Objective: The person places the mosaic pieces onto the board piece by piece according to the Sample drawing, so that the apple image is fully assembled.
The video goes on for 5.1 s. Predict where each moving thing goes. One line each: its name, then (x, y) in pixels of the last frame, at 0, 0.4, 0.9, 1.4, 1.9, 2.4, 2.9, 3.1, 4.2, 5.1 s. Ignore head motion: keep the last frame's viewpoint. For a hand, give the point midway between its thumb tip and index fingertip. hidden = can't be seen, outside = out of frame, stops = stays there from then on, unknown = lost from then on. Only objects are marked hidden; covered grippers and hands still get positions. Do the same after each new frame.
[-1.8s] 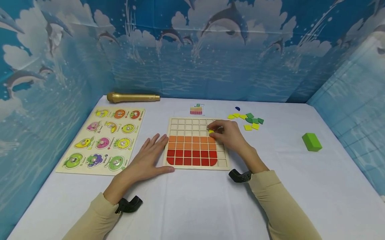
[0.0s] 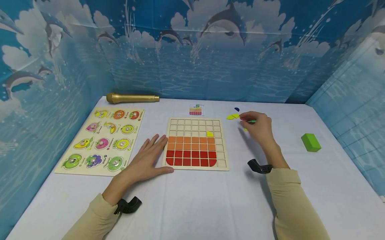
yellow square mosaic piece: (254, 127) (254, 127) (254, 127) (243, 124) (215, 131) (204, 133) stops
yellow square mosaic piece: (245, 129) (245, 129) (245, 129) (245, 129) (245, 129) (245, 129) (245, 129) (245, 129) (245, 129) (231, 126)
right hand: (246, 119) (263, 123) (261, 127) (250, 124) (222, 131) (211, 134) (209, 134) (210, 133) (253, 122) (237, 126)

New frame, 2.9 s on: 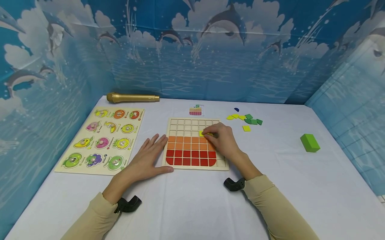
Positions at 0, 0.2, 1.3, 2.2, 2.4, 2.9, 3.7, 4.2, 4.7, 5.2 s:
yellow square mosaic piece: (246, 129) (246, 129) (246, 129) (231, 126) (220, 128) (192, 130) (179, 134) stops
right hand: (209, 134) (210, 133) (253, 122) (236, 126) (225, 127) (196, 130) (184, 133) (196, 126) (225, 116) (235, 119)

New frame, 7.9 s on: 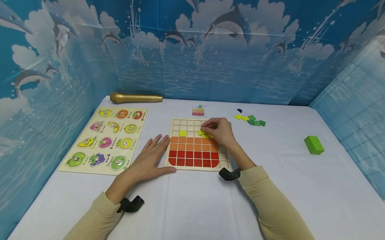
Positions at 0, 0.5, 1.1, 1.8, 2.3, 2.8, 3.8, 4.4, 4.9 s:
yellow rounded mosaic piece: (245, 119) (245, 119) (245, 119) (245, 119) (243, 120) (233, 122) (196, 131) (192, 131) (189, 133)
right hand: (208, 128) (203, 132) (203, 131) (247, 117) (249, 120) (239, 121) (203, 129) (199, 130) (196, 131)

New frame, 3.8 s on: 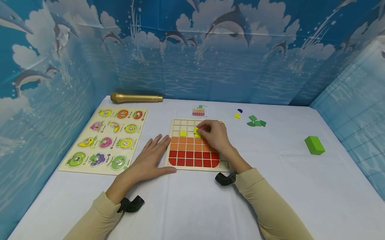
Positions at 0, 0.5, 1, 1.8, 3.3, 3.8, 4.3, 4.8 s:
yellow rounded mosaic piece: (237, 116) (237, 116) (237, 116) (237, 116) (233, 121) (230, 121) (226, 117) (204, 123)
right hand: (203, 129) (199, 130) (196, 131) (197, 131) (236, 120) (235, 121) (231, 117) (210, 122)

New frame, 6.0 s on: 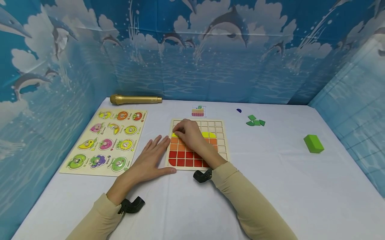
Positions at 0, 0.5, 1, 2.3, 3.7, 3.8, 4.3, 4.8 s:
green square mosaic piece: (256, 123) (256, 123) (256, 123) (256, 122) (205, 123) stops
right hand: (180, 131) (197, 124) (231, 117) (264, 122) (213, 120) (212, 120) (211, 121) (231, 113)

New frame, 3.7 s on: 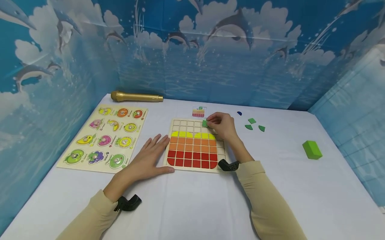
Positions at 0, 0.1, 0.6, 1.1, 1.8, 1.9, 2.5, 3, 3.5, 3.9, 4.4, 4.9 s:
green square mosaic piece: (252, 121) (252, 121) (252, 121) (252, 121) (252, 121) (252, 121) (252, 120) (248, 120) (220, 122) (202, 127) (197, 129) (197, 130)
right hand: (214, 121) (213, 122) (212, 122) (232, 115) (261, 118) (260, 119) (259, 119) (256, 115) (228, 117) (209, 124) (204, 127) (203, 128)

